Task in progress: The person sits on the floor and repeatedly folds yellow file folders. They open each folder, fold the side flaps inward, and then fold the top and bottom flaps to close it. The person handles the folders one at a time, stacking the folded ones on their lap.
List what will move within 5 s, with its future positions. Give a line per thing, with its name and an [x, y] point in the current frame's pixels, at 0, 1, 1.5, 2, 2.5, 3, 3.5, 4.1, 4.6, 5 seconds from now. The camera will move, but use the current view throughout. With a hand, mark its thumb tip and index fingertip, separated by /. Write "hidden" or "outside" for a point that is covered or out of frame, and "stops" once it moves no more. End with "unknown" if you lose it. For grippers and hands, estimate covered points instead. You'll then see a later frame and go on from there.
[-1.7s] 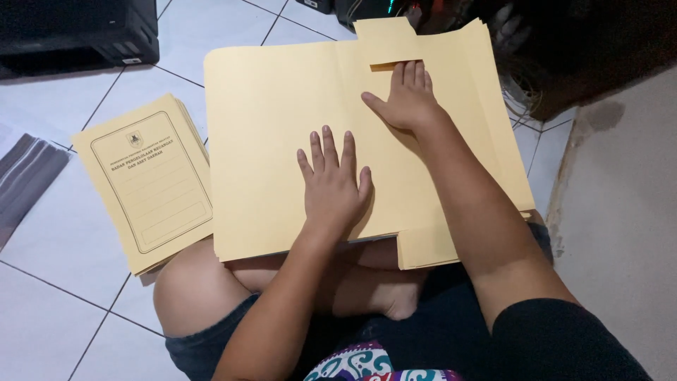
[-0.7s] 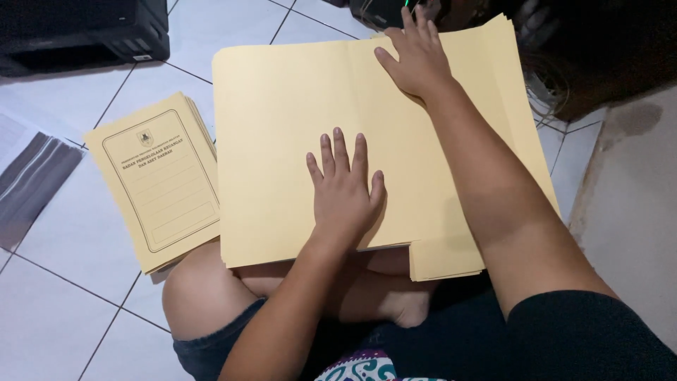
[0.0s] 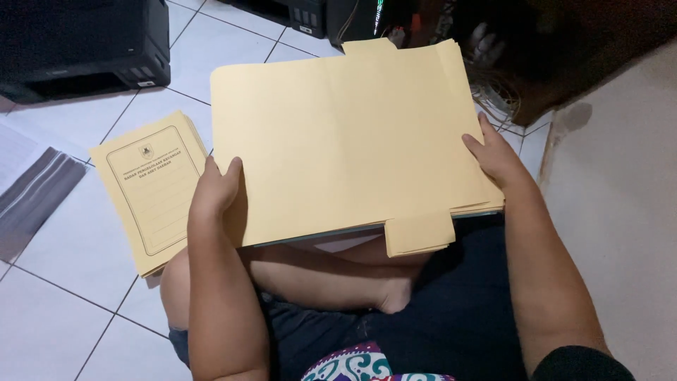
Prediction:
stack of open yellow folders: [351, 146] [355, 156] [336, 145] [294, 149] stops
yellow printed file folder: [153, 193] [153, 193] [153, 193] [172, 167] [164, 166] [167, 164] [153, 167] [155, 167] [158, 170] [47, 165]
left hand: [238, 159]/[211, 159] [259, 162]/[238, 158] [230, 170]/[203, 161] [156, 200]/[143, 210] [149, 203]/[140, 211] [143, 208]/[133, 213] [138, 205]/[135, 212] [137, 204]/[134, 211] [134, 206]/[129, 206] [1, 218]/outside
right hand: [468, 133]/[482, 113] [495, 151]/[502, 129] [366, 142]/[399, 133] [190, 191]/[202, 175] [208, 196]/[219, 196] [209, 194]/[222, 183] [191, 203]/[201, 183] [186, 204]/[199, 183] [197, 204]/[209, 185] [175, 149]/[167, 91]

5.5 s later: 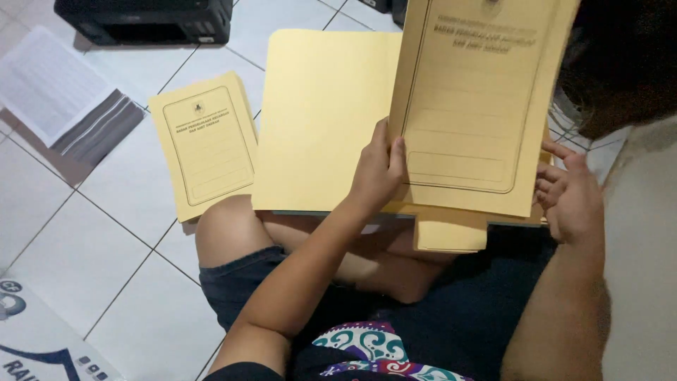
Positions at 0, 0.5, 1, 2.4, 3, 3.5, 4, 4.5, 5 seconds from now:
yellow printed file folder: [476, 90] [475, 125] [462, 126] [440, 126] [399, 141] [401, 128] [394, 125] stops
left hand: [397, 144]/[396, 121] [405, 174]/[394, 142] [403, 188]/[395, 145] [380, 164]/[388, 143] [401, 101]/[401, 68] [406, 101]/[407, 74] [414, 93]/[416, 68] [410, 93]/[411, 68] [406, 91]/[396, 64]
right hand: [574, 163]/[544, 145] [536, 168]/[541, 142] [530, 164]/[531, 151] [384, 197]/[399, 185] [367, 204]/[379, 161] [432, 165]/[457, 131] [519, 137]/[544, 105] [513, 80]/[527, 46] [523, 157]/[534, 123]

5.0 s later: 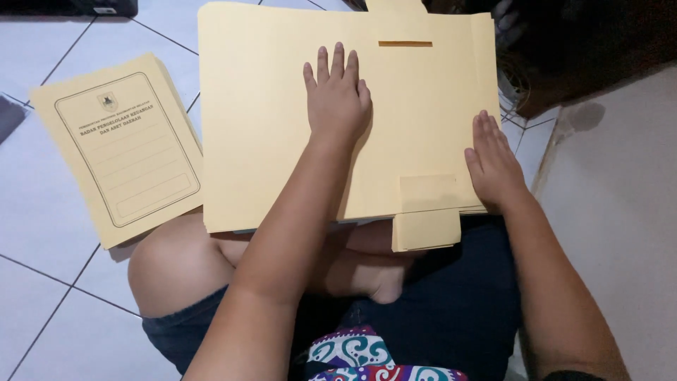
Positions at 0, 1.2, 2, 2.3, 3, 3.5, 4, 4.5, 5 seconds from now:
yellow printed file folder: [349, 119] [340, 122] [349, 119] [357, 111] [360, 125] [363, 131] [370, 122] [365, 133] [271, 131]
left hand: [360, 83]/[349, 54] [355, 78]/[338, 45] [358, 80]/[340, 46] [355, 81]/[340, 49] [353, 81]/[329, 51] [381, 143]/[378, 113] [361, 50]/[348, 18] [373, 217]/[375, 188] [126, 170]/[114, 165]
right hand: [471, 150]/[479, 117] [451, 210]/[454, 130] [382, 103]/[418, 66] [367, 45]/[396, 9] [455, 59]/[475, 31] [443, 126]/[462, 99] [457, 121]/[479, 92] [416, 138]/[438, 102] [252, 174]/[264, 131]

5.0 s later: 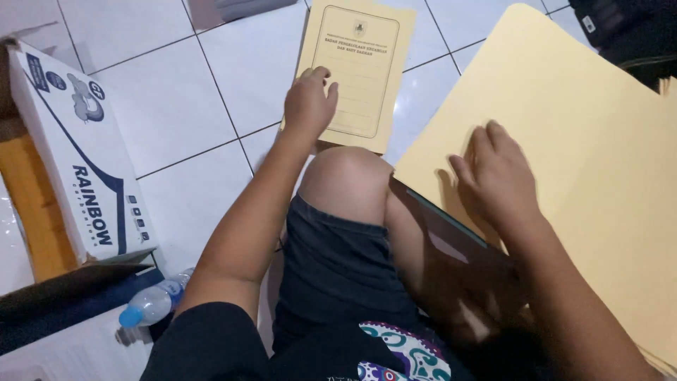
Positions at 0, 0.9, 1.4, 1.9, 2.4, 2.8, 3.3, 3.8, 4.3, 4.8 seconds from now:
yellow printed file folder: [351, 74] [355, 70] [306, 23] outside [675, 234] [658, 223] [664, 222] [646, 218] [653, 218] [668, 221]
left hand: [338, 89]/[332, 79] [299, 93]/[290, 97] [250, 69]/[257, 66] [548, 196]/[531, 200] [574, 210]/[577, 184] [561, 227]/[570, 183] [552, 230]/[574, 183] [556, 229]/[572, 184] [553, 229]/[571, 183] [559, 228]/[572, 182]
right hand: [447, 158]/[477, 130] [387, 121]/[403, 86] [340, 49]/[372, 6] outside [669, 299]/outside [667, 302]/outside outside [650, 294]/[664, 291] [666, 294]/outside outside

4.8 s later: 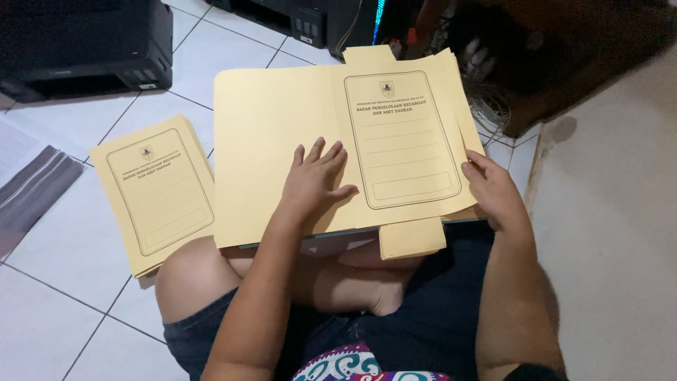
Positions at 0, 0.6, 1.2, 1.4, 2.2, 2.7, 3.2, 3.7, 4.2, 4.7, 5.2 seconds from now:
yellow printed file folder: [400, 140] [385, 137] [355, 156] [350, 157] [335, 154] [339, 156] [340, 154] [342, 157] [344, 157] [353, 153] [353, 150]
left hand: [356, 189]/[344, 152] [323, 166]/[328, 141] [358, 132]/[358, 108] [349, 132]/[344, 113] [347, 133]/[342, 111] [348, 133]/[338, 108] [350, 134]/[332, 109] [351, 134]/[333, 107] [359, 136]/[338, 110] stops
right hand: [467, 162]/[467, 151] [370, 227]/[361, 177] [352, 213]/[339, 200] [343, 211]/[335, 183] [434, 163]/[450, 139] [424, 109]/[436, 87] [436, 132]/[447, 106] [424, 67]/[433, 57] [427, 69]/[432, 59] [414, 132]/[412, 111] [445, 196]/[439, 223]

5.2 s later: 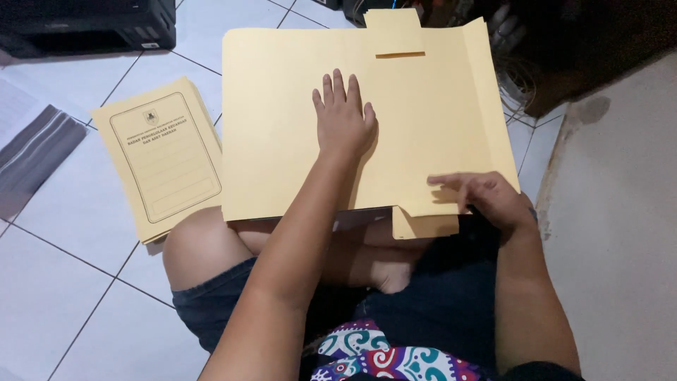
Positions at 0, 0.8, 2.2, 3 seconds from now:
left hand: [369, 107]/[353, 80] [371, 109]/[350, 77] [369, 116]/[349, 85] [365, 70]/[348, 43]
right hand: [461, 175]/[452, 204] [402, 151]/[434, 119] [454, 103]/[473, 73] [456, 139]/[476, 108]

